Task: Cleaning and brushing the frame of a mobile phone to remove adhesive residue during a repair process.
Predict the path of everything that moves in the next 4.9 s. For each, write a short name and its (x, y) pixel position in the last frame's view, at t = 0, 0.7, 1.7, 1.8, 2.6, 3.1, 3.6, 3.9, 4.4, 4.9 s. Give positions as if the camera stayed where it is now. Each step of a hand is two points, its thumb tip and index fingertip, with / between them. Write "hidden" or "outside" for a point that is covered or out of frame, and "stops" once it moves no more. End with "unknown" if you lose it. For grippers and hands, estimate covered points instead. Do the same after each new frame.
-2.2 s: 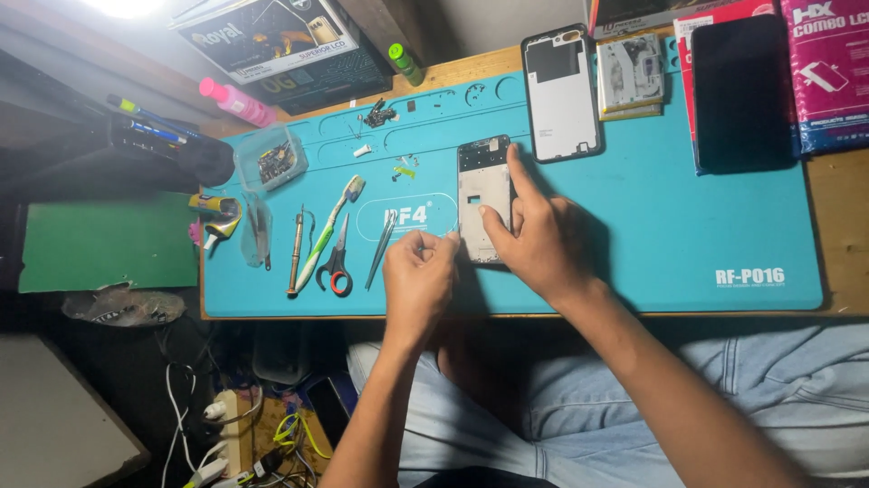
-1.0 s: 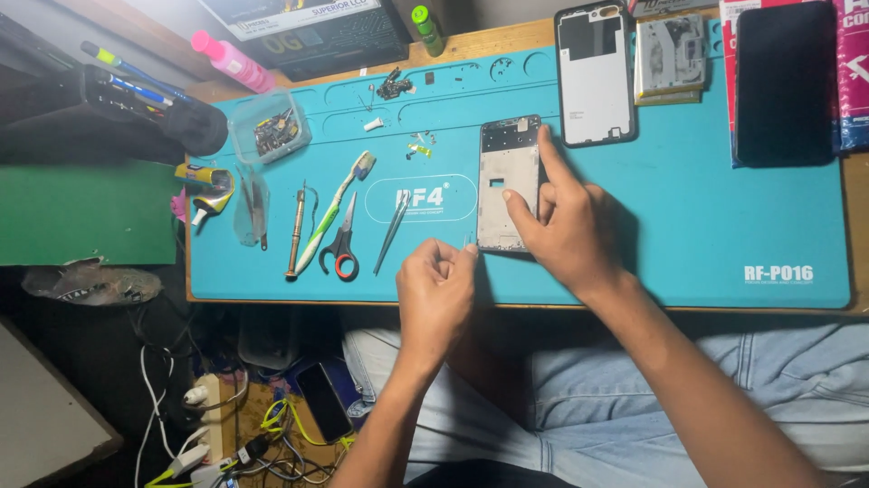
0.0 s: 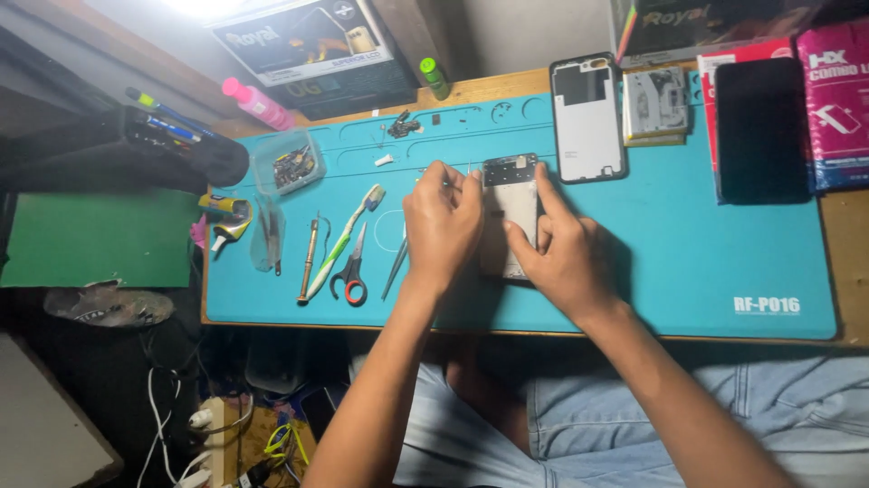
slim silver metal tweezers: (468, 171) (294, 228) (293, 239) stops
dark pointed metal tweezers: (395, 267) (395, 267) (438, 290) (440, 293) (449, 291) (452, 280) (450, 290) (452, 292) (453, 271) (453, 282)
left hand: (469, 176)/(466, 196) (285, 244)/(277, 229) (456, 289)/(454, 287) (457, 288)/(454, 291) (463, 288)/(455, 294) (467, 271)/(460, 280) (464, 283)/(459, 292) (466, 285)/(460, 293) (468, 261)/(460, 270) (468, 275)/(461, 282)

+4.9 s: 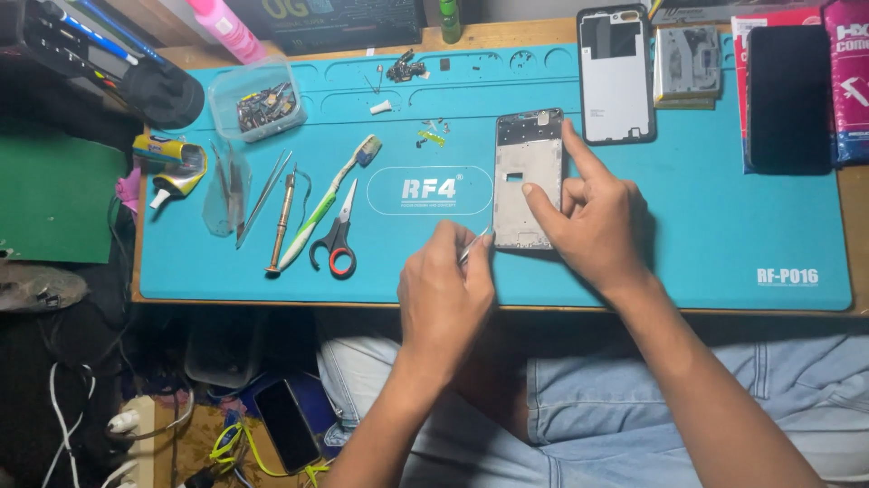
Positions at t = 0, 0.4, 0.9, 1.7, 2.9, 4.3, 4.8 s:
dark pointed metal tweezers: (464, 252) (465, 239) (467, 208) (469, 183) (472, 163) (479, 131) (476, 134)
left hand: (485, 242)/(474, 252) (485, 225)/(471, 238) (486, 194)/(474, 208) (482, 170)/(472, 186) (487, 149)/(478, 167) (501, 123)/(488, 132) (495, 123)/(484, 134)

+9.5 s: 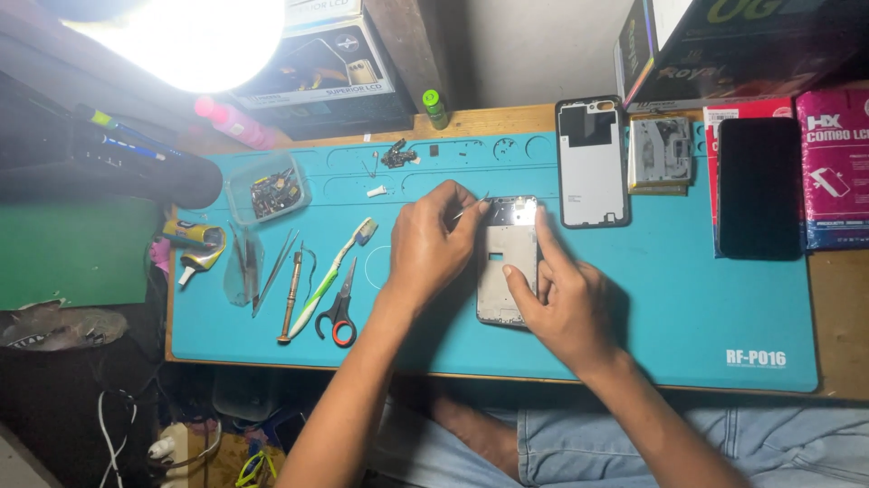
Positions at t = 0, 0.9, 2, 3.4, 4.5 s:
dark pointed metal tweezers: (460, 213) (453, 225) (458, 221) (450, 210) (447, 237)
left hand: (482, 207)/(471, 218) (469, 215)/(465, 232) (477, 215)/(470, 226) (473, 205)/(466, 215) (464, 226)/(459, 240)

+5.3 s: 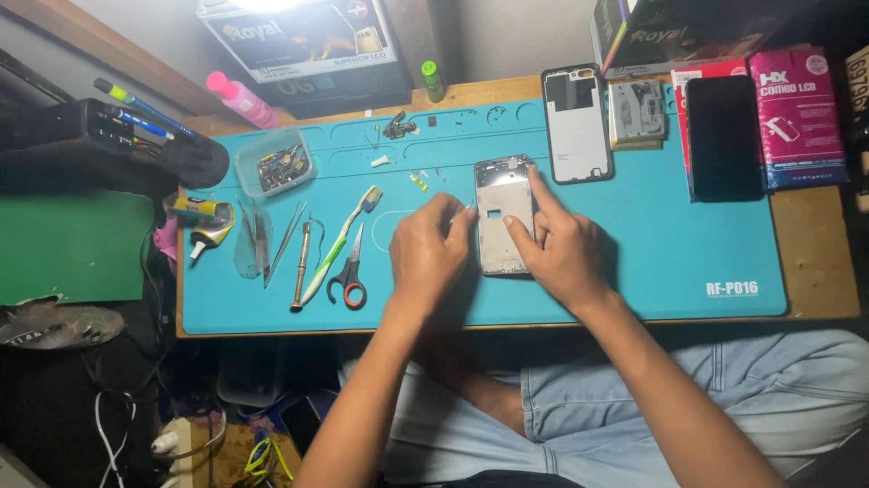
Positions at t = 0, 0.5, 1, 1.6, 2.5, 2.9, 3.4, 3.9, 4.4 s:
dark pointed metal tweezers: (449, 222) (444, 214) (448, 261) (451, 259) (451, 255) (452, 258) (450, 282) (448, 262) (449, 274)
left hand: (469, 214)/(462, 221) (460, 209)/(455, 212) (463, 258)/(460, 264) (463, 256)/(459, 261) (465, 252)/(461, 256) (469, 254)/(463, 259) (470, 277)/(463, 284) (466, 259)/(459, 262) (465, 273)/(458, 276)

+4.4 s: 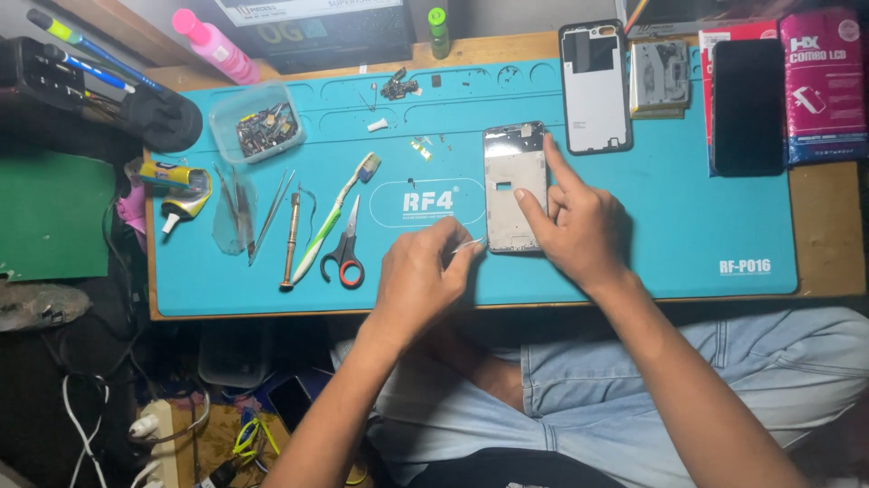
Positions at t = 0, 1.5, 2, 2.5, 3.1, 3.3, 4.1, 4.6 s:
dark pointed metal tweezers: (456, 251) (450, 229) stops
left hand: (474, 251)/(466, 254) (470, 227)/(460, 235) stops

